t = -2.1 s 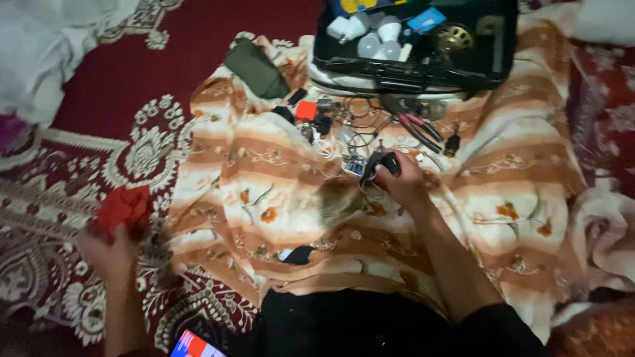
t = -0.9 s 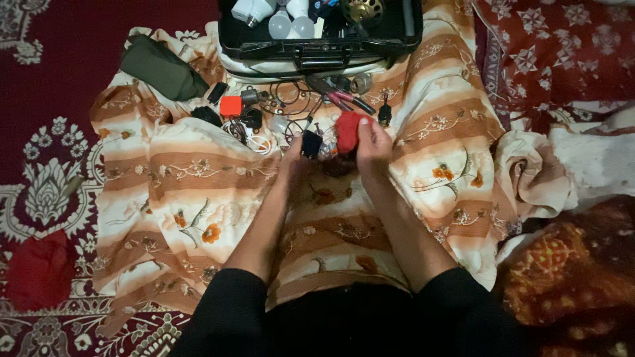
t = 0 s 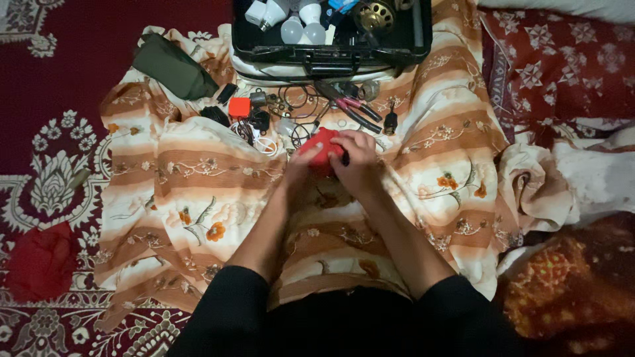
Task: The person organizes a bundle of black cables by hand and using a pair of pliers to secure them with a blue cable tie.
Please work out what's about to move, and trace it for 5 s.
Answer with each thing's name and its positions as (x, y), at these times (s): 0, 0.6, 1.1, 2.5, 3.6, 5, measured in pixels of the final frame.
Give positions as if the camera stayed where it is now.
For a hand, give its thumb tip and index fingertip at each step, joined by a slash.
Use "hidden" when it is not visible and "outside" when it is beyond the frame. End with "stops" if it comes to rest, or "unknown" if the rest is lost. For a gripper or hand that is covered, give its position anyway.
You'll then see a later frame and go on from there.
small red sandpaper sheet: (321, 150) (328, 151) (334, 145) (336, 152) (338, 148) (344, 147)
left hand: (317, 140)/(332, 136) (324, 147)/(328, 138) (332, 154)/(334, 140) (344, 172)/(336, 138) stops
right hand: (333, 154)/(335, 139) (333, 153)/(337, 146) (340, 147)/(341, 145) stops

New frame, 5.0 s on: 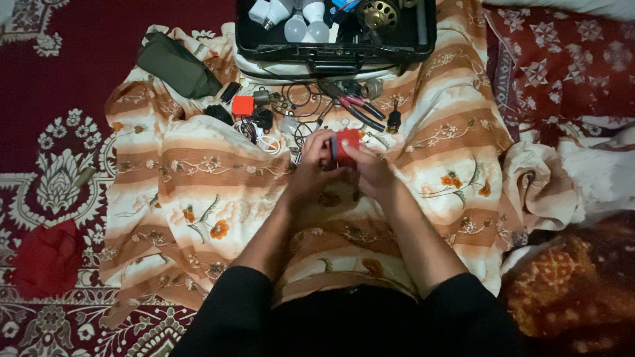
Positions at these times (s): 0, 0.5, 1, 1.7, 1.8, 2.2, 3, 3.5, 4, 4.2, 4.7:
small red sandpaper sheet: (347, 146) (350, 143) (359, 142) (357, 138) (354, 141) (358, 139) (354, 137) (334, 143) (336, 143) (336, 145) (332, 155)
small black battery pack: (331, 151) (336, 160) (339, 159) (339, 157) (337, 157) (340, 152) (320, 141) (313, 141) (318, 141) (318, 140) (315, 135)
left hand: (346, 171)/(335, 133) (347, 177)/(338, 141) (355, 175)/(350, 134) (346, 169)/(345, 141) (345, 168)/(344, 139) (339, 163)/(341, 139) (317, 145)/(316, 132) (315, 145)/(308, 133) (320, 147)/(309, 134) (322, 149)/(310, 133) (315, 148)/(307, 134)
right hand: (346, 142)/(331, 147) (344, 142)/(332, 146) (363, 133)/(343, 147) (352, 139)/(344, 143) (347, 143)/(339, 142) (356, 136)/(345, 135) (351, 140)/(355, 133) (335, 156)/(337, 142) (339, 152)/(339, 147) (341, 155)/(339, 155) (343, 160)/(342, 163)

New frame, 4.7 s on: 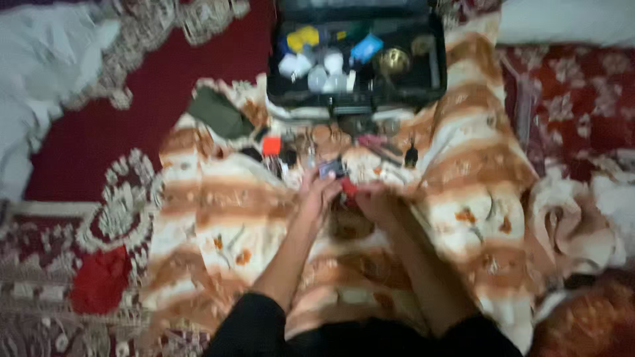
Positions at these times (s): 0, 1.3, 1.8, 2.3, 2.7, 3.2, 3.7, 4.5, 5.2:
small red sandpaper sheet: (348, 187) (380, 164) (383, 163) (383, 162) (359, 172) (354, 174) (350, 173) (346, 174) (351, 176)
small black battery pack: (331, 170) (340, 181) hidden hidden hidden hidden hidden hidden hidden
small silver motor with wires: hidden hidden hidden (342, 182) (337, 168) (341, 167) (340, 171) (342, 174) (345, 178)
left hand: (331, 181)/(324, 168) (335, 186)/(337, 174) (355, 190)/(359, 168) (352, 179)/(352, 176) (330, 163)/(334, 159) (335, 165)/(337, 163) (337, 171)/(340, 162) (334, 173)/(336, 168) (342, 182)/(342, 171)
right hand: (358, 193)/(358, 196) (390, 162)/(383, 158) (393, 158)/(386, 159) (395, 162)/(389, 161) (366, 171)/(361, 171) (365, 169)/(357, 165) (359, 177)/(356, 170) (354, 180)/(347, 168) (356, 179)/(357, 175)

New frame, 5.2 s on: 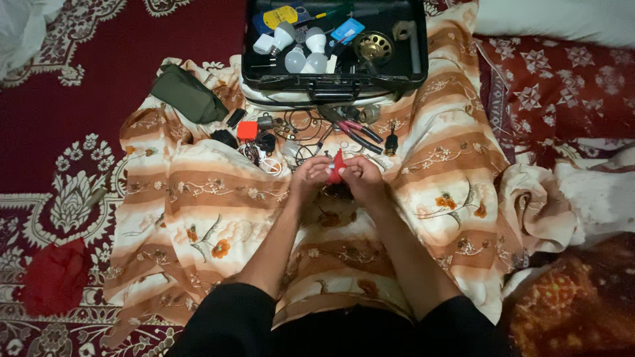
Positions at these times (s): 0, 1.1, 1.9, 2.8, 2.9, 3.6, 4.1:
small red sandpaper sheet: (337, 167) (338, 167) (341, 163) (345, 162) (342, 164) (341, 181) (338, 179)
right hand: (342, 171)/(343, 165) (344, 169)/(345, 164) (349, 164)/(349, 160) (353, 163)/(349, 153) (350, 163)/(343, 157) (344, 166)/(334, 166) (341, 170)/(334, 163)

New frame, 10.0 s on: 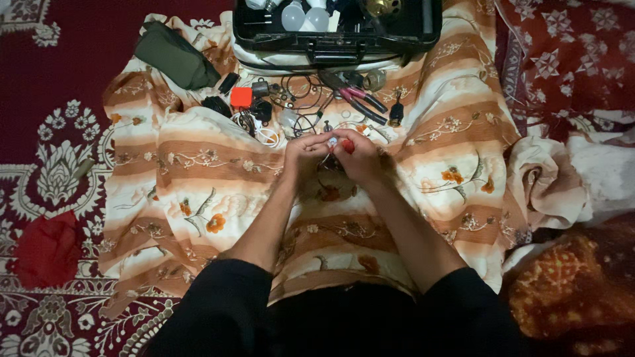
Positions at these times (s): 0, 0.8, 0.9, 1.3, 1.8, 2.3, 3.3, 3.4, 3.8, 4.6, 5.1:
small silver motor with wires: (332, 142) (329, 138) (328, 137) (323, 136) (310, 129) (316, 127) hidden hidden hidden hidden hidden
pliers with pink and black handles: (353, 94) (353, 94) (353, 94) (353, 94) (353, 94) (347, 106) (329, 111) (328, 110) (328, 107) (329, 122) (328, 124)
left hand: (328, 147)/(331, 135) (323, 142)/(327, 129) (320, 138)/(327, 127) (311, 131)/(324, 130) (312, 133)/(310, 121) (321, 126)/(321, 119) (316, 132)/(312, 127) stops
right hand: (337, 146)/(336, 133) (334, 143)/(333, 126) (336, 144)/(333, 129) (341, 140)/(334, 136) (345, 132)/(350, 119) (351, 135)/(370, 110) (334, 143)/(347, 118) (334, 141)/(348, 111) (334, 133)/(342, 113) (337, 133)/(335, 134) (338, 138)/(335, 140)

